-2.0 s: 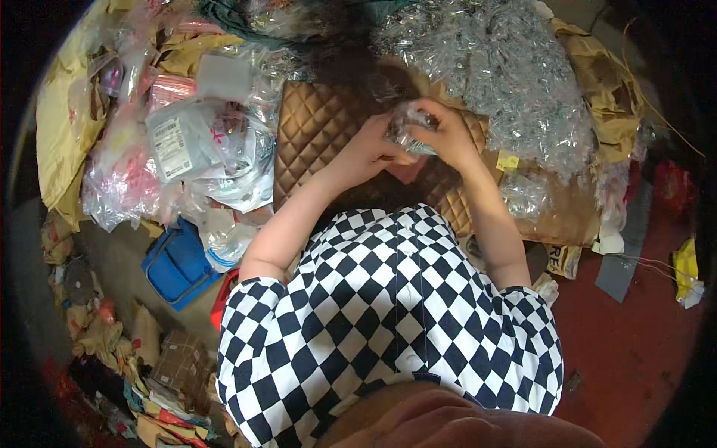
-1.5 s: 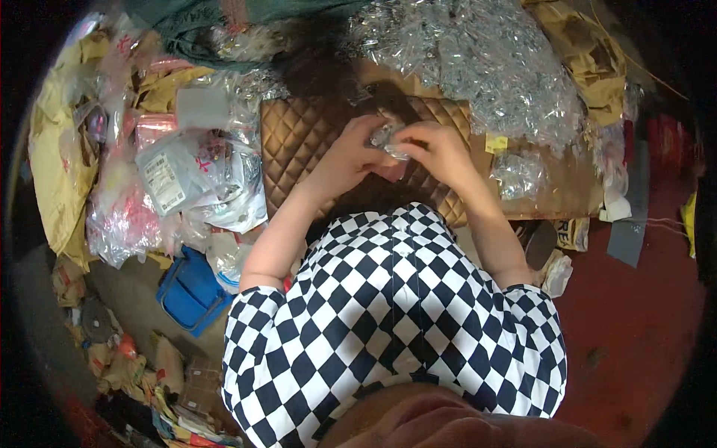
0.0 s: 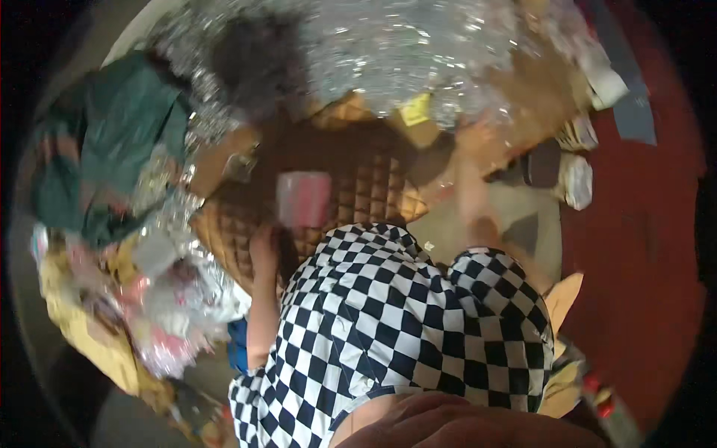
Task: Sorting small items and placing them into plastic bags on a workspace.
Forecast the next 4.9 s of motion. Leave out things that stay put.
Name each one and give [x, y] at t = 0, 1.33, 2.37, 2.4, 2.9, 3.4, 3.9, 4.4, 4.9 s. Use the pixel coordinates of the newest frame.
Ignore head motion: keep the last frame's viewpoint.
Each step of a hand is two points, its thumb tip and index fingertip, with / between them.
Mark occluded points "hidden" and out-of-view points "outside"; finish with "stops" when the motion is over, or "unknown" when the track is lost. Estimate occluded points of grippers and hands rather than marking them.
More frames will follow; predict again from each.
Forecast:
clear zip bag: hidden [220, 266] [237, 234] [242, 237] [243, 286] [251, 291] [249, 272] [381, 194] hidden
clear packet of metal parts: hidden [222, 140] [255, 244] [254, 251] [245, 276] hidden hidden hidden hidden
left hand: [276, 235]/[276, 224] [211, 261]/[207, 262] [235, 262]/[231, 248] [239, 264]/[236, 251] [255, 294]/[257, 290] [261, 298]/[259, 294] [257, 299]/[265, 297] [241, 245]/[237, 232] [321, 266]/[323, 253]
right hand: [462, 114]/[492, 107] [227, 127]/[227, 119] [244, 233]/[239, 226] [241, 243]/[238, 234] [222, 278]/[215, 266] [260, 294]/[237, 286] [283, 287]/[277, 280] [410, 196]/[400, 193] [510, 87]/[513, 80]

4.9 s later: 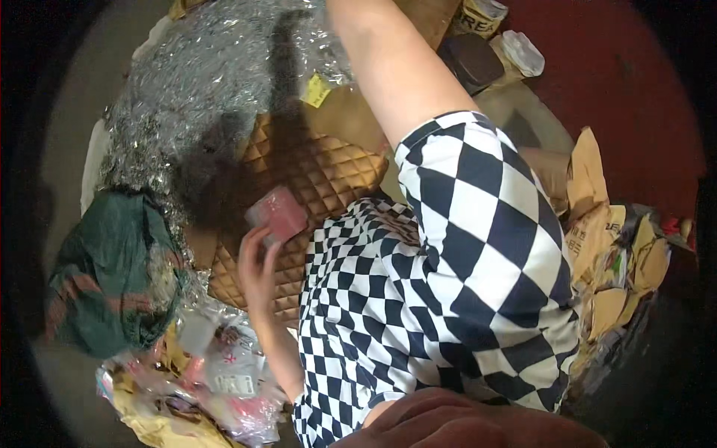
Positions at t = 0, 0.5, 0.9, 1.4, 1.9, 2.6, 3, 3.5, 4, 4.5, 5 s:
left hand: [277, 249]/[270, 236] [389, 439]/[401, 420] outside/[389, 434] outside/[383, 443] outside outside outside outside outside outside outside
right hand: [354, 24]/[355, 18] [332, 24]/[334, 17] [313, 67]/[312, 59] [295, 91]/[293, 83] [307, 104]/[300, 98] [330, 117]/[318, 112] [309, 174]/[298, 172] [308, 199]/[296, 192] [310, 199]/[299, 193] [331, 207]/[324, 200] [327, 210]/[314, 206]

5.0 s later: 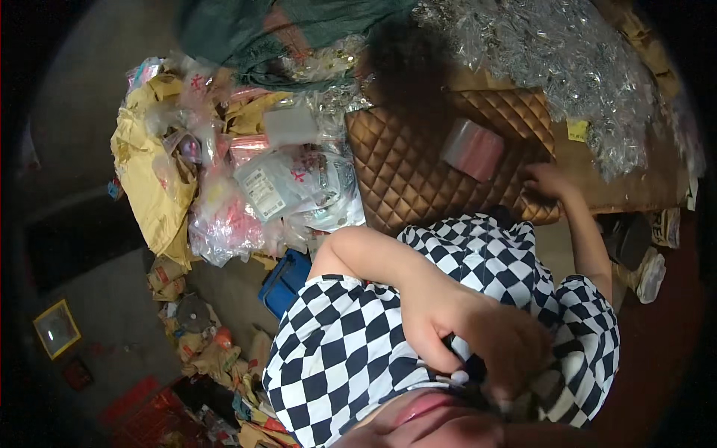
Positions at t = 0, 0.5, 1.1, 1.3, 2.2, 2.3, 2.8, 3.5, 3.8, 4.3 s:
clear zip bag: hidden hidden [466, 148] [473, 146] [414, 166] [412, 169] [425, 151] [425, 151] [422, 155] [412, 164]
clear packet of metal parts: hidden hidden hidden hidden hidden [482, 85] [466, 93] [483, 94] [519, 87] hidden
left hand: [465, 373]/[475, 405] [493, 256]/[495, 278] [444, 159]/[442, 158] [449, 160]/[451, 158] [407, 152]/[399, 149] [403, 151]/[394, 143] [535, 147]/[543, 120] [519, 168]/[520, 130] [401, 153]/[395, 144] [401, 174]/[396, 167]
right hand: [529, 186]/[522, 171] [540, 165]/[538, 152] [474, 51]/[480, 45] [461, 40]/[464, 37] [485, 71]/[486, 67] [494, 78]/[492, 76] [460, 78]/[458, 73] [481, 75]/[478, 68] [505, 77]/[505, 66] [472, 103]/[476, 86]

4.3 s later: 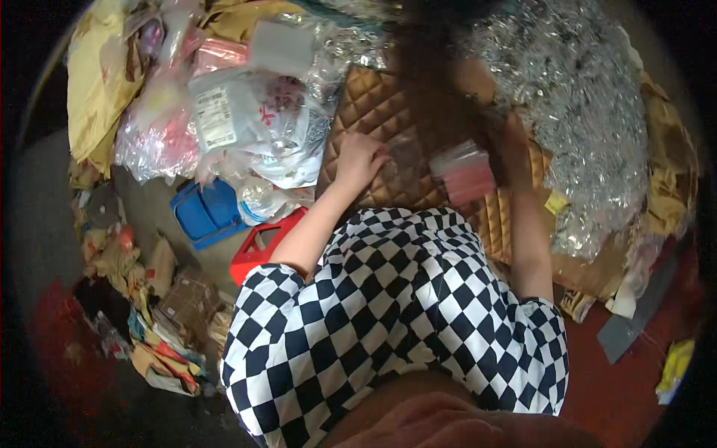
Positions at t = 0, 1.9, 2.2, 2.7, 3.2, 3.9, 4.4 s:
clear zip bag: [403, 155] [427, 138] [452, 177] [468, 202] [476, 212] [503, 235] [542, 243]
clear packet of metal parts: hidden [482, 142] [471, 178] [478, 207] [482, 215] hidden hidden
left hand: [386, 158]/[384, 148] [402, 157]/[424, 147] [411, 194]/[440, 194] [429, 208]/[450, 213] [435, 218]/[464, 232] [472, 238]/[494, 254] [500, 176]/[517, 159]
right hand: [493, 125]/[506, 112] [483, 165]/[483, 143] [473, 191]/[475, 168] [479, 218]/[482, 197] [490, 229]/[497, 208] [504, 262]/[510, 235] [551, 251]/[550, 241]

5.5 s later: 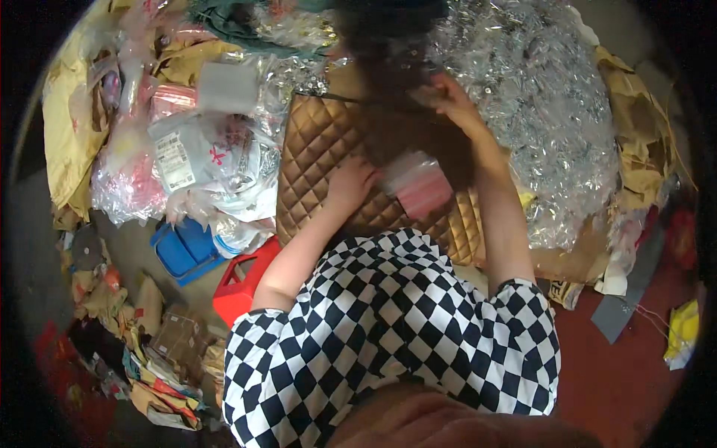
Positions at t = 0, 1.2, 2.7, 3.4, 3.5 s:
clear zip bag: hidden [271, 172] [439, 229] hidden hidden
clear packet of metal parts: [427, 97] [336, 115] [434, 225] hidden hidden
left hand: [374, 178]/[376, 170] [261, 187]/[261, 173] [407, 243]/[432, 249] [387, 190]/[397, 182] [389, 192]/[398, 186]
right hand: [430, 96]/[429, 79] [333, 126]/[330, 103] [453, 257]/[452, 235] [540, 220]/[549, 212] [537, 211]/[546, 202]

